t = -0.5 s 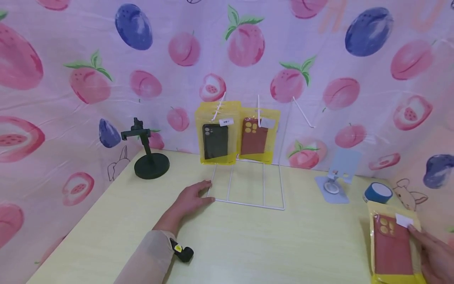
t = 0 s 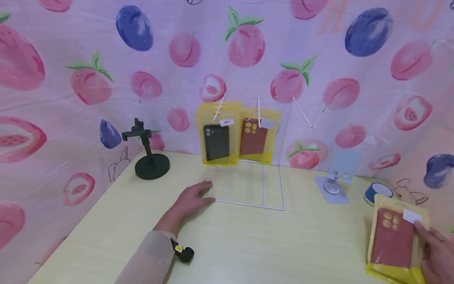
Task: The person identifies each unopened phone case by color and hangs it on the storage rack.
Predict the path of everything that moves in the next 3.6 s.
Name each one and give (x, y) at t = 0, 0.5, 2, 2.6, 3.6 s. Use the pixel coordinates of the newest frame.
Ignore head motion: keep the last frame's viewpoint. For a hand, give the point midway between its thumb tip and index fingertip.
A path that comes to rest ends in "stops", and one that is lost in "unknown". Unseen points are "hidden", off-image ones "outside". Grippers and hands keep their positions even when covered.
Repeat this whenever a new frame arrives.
red phone case in yellow packaging: (388, 234) (380, 221) (267, 162) (263, 159) (255, 141)

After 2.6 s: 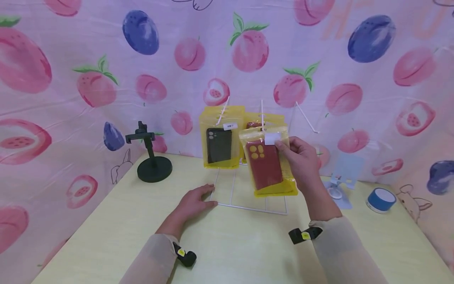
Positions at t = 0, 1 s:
red phone case in yellow packaging: (267, 163) (259, 144)

